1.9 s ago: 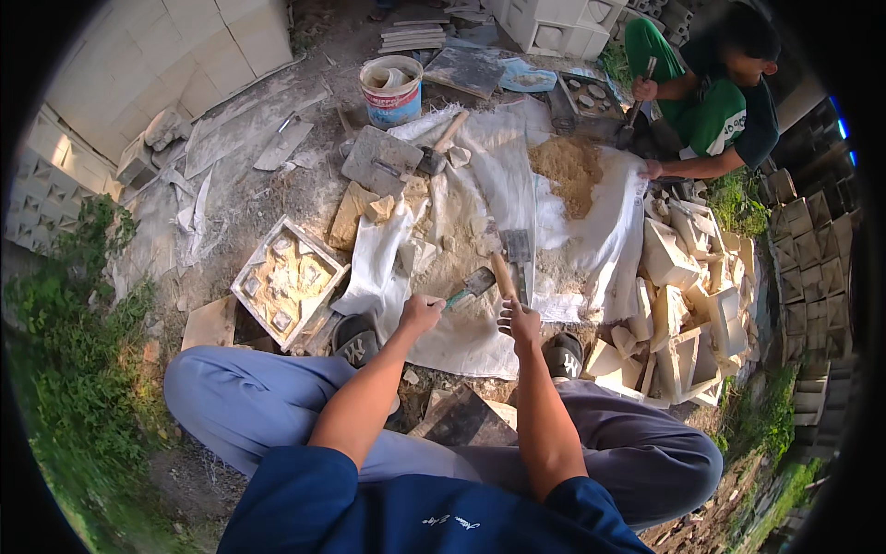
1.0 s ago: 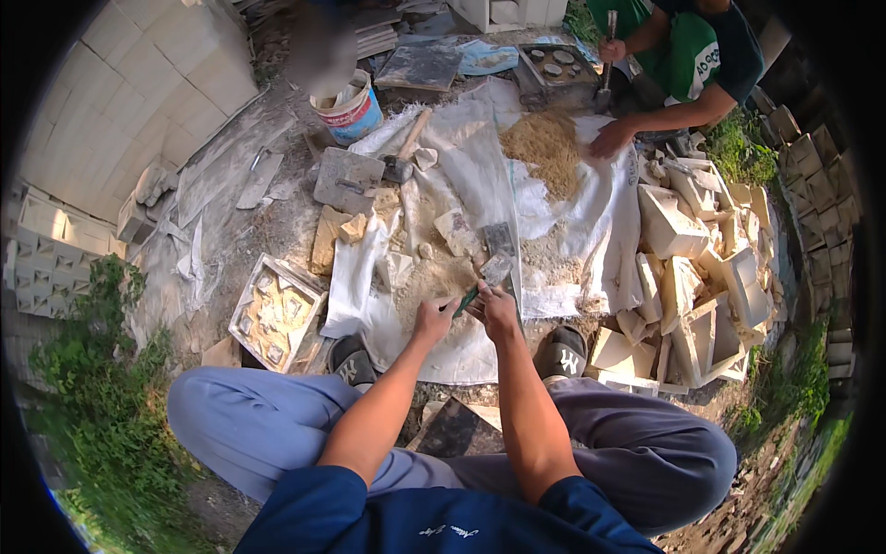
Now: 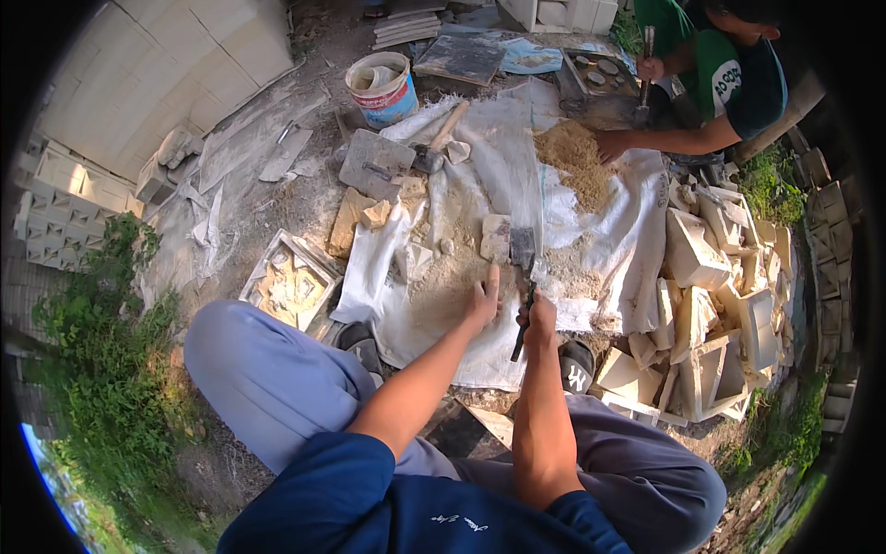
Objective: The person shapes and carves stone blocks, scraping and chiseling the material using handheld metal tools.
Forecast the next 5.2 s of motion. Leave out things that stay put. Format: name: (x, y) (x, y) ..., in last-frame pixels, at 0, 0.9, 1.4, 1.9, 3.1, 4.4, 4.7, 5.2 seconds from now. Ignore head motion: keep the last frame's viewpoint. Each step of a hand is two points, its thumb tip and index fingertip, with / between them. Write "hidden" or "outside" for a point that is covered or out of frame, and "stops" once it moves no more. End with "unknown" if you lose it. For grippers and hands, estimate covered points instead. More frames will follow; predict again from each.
green-handled metal chisel: (526, 310) (491, 304) (494, 300) (486, 327) (458, 316) (445, 320) (440, 329) (445, 332)
wooden-handled scraper: (494, 259) (401, 296) (411, 288) (409, 302) (413, 304) (405, 317) stops
left hand: (497, 282)/(486, 287) (405, 333)/(392, 330) (423, 337)/(408, 320) (420, 346)/(401, 331) (428, 345)/(415, 343) (427, 348)/(418, 353) (425, 351)/(416, 356) (424, 355)/(415, 359)
right hand: (535, 286)/(523, 291) (486, 281)/(482, 283) (490, 279)/(484, 286) (477, 303)/(475, 318) (455, 316)/(460, 326) (446, 320)/(460, 330) (441, 328)/(457, 338) (443, 332)/(458, 340)

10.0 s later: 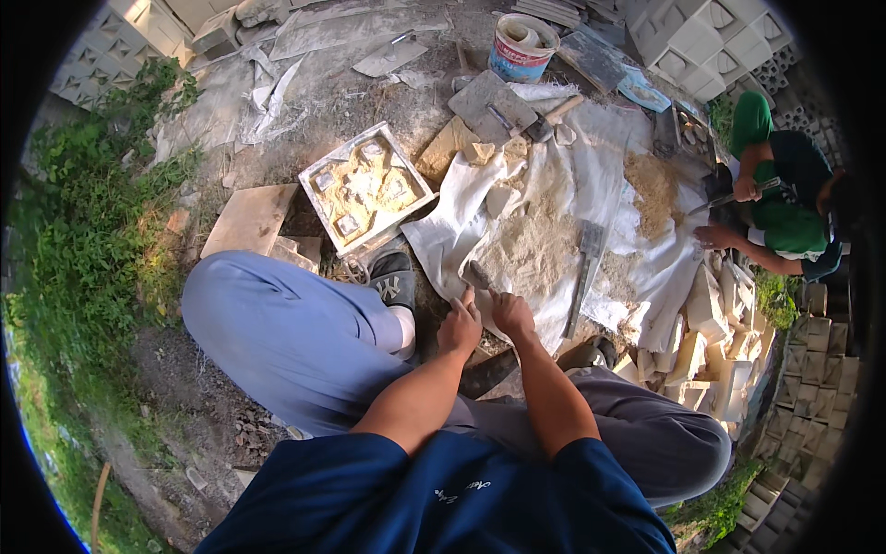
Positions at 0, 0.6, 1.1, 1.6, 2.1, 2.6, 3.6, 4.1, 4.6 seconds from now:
green-handled metal chisel: (490, 291) (499, 278) (502, 285) (502, 284) (517, 276) (528, 274) (531, 297) (523, 278) (515, 262)
wooden-handled scraper: (467, 266) (462, 270) (461, 268) (458, 266) (460, 266) (462, 265) (475, 259) (478, 255) (482, 247)
left hand: (467, 307)/(452, 309) (470, 307)/(455, 308) (471, 307)/(455, 308) (469, 306)/(455, 307) (470, 306)/(454, 307) (471, 304)/(455, 305) (480, 300)/(463, 296) (479, 296)/(464, 295) (482, 288)/(470, 285)
right hand: (486, 291)/(494, 303) (497, 281)/(502, 293) (502, 284)/(507, 297) (502, 282)/(508, 295) (516, 278)/(516, 293) (525, 277)/(524, 293) (535, 299)/(529, 317) (525, 289)/(521, 310) (517, 277)/(512, 300)

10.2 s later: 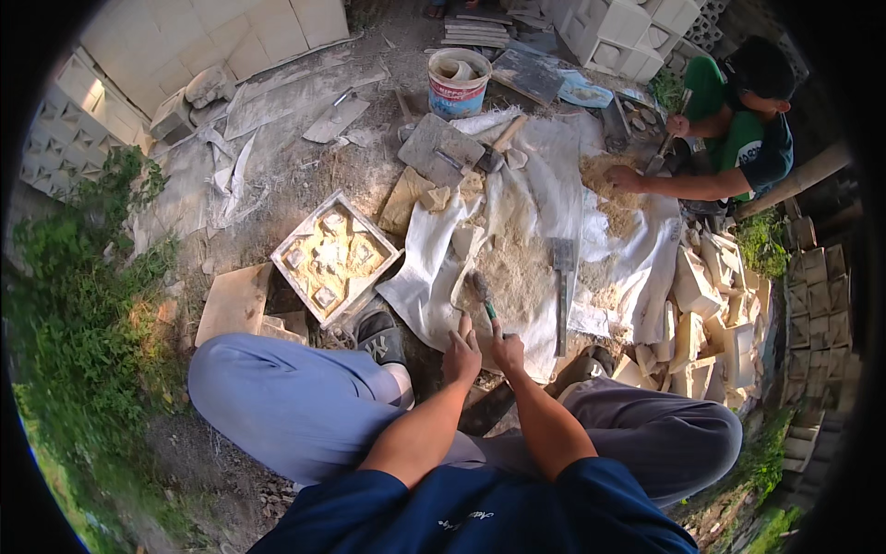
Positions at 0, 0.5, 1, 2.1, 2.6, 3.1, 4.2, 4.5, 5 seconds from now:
green-handled metal chisel: (489, 307) (491, 311) (498, 306) (511, 301) (504, 303) (504, 293) (497, 296) (504, 293) (555, 296)
wooden-handled scraper: (460, 292) (465, 292) (466, 294) (463, 290) (463, 293) (468, 291) (466, 293) (473, 278) (480, 267)
left hand: (474, 331)/(459, 335) (476, 333)/(462, 337) (477, 333)/(460, 334) (478, 330)/(461, 331) (477, 331)/(457, 330) (478, 332)/(460, 332) (477, 331)/(460, 333) (483, 317)/(466, 319) (480, 308)/(464, 303)
right hand: (495, 320)/(501, 344) (497, 324)/(503, 348) (505, 320)/(508, 347) (517, 311)/(514, 339) (509, 315)/(512, 344) (509, 309)/(508, 336) (501, 310)/(502, 338) (505, 305)/(507, 335) (546, 304)/(528, 330)

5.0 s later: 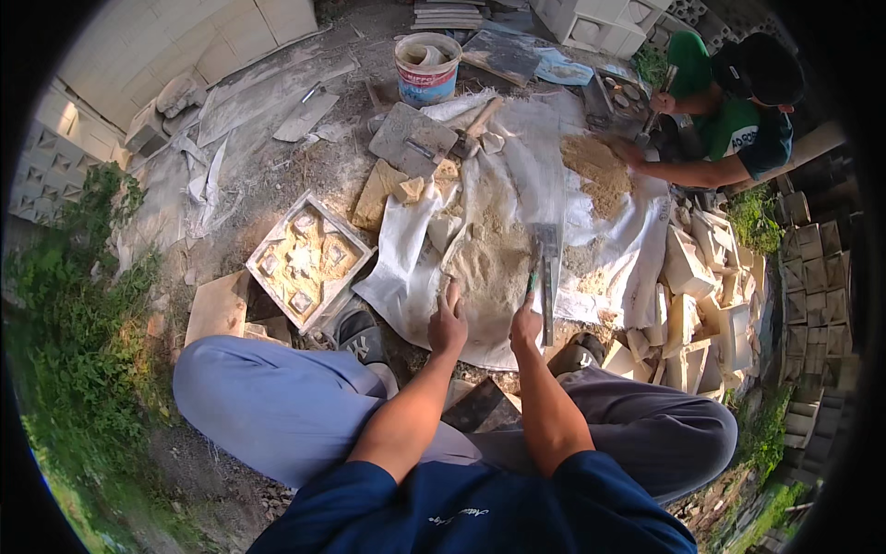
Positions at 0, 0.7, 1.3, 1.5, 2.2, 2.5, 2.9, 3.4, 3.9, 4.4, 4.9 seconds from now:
green-handled metal chisel: (532, 283) (491, 277) (496, 277) (490, 288) (494, 290) (492, 283) (482, 286) (481, 299) (469, 299) (472, 291) (466, 300)
wooden-handled scraper: (450, 259) (440, 279) (438, 279) (439, 280) (448, 278) (441, 279) (439, 282) (445, 281) (437, 285) stops
left hand: (454, 302)/(437, 297) (451, 317)/(435, 317) (452, 321)/(436, 319) (455, 321)/(440, 321) (458, 319)/(440, 318) (454, 320)/(438, 319) (455, 320)/(438, 320) (457, 320)/(439, 322) (454, 323)/(437, 324) (451, 329)/(434, 329) (448, 329)/(433, 333)
right hand: (522, 292)/(506, 318) (493, 294)/(490, 322) (493, 294)/(490, 320) (496, 299)/(497, 328) (498, 301)/(501, 330) (494, 299)/(496, 327) (486, 303)/(492, 330) (487, 309)/(493, 334) (481, 311)/(490, 337) stops

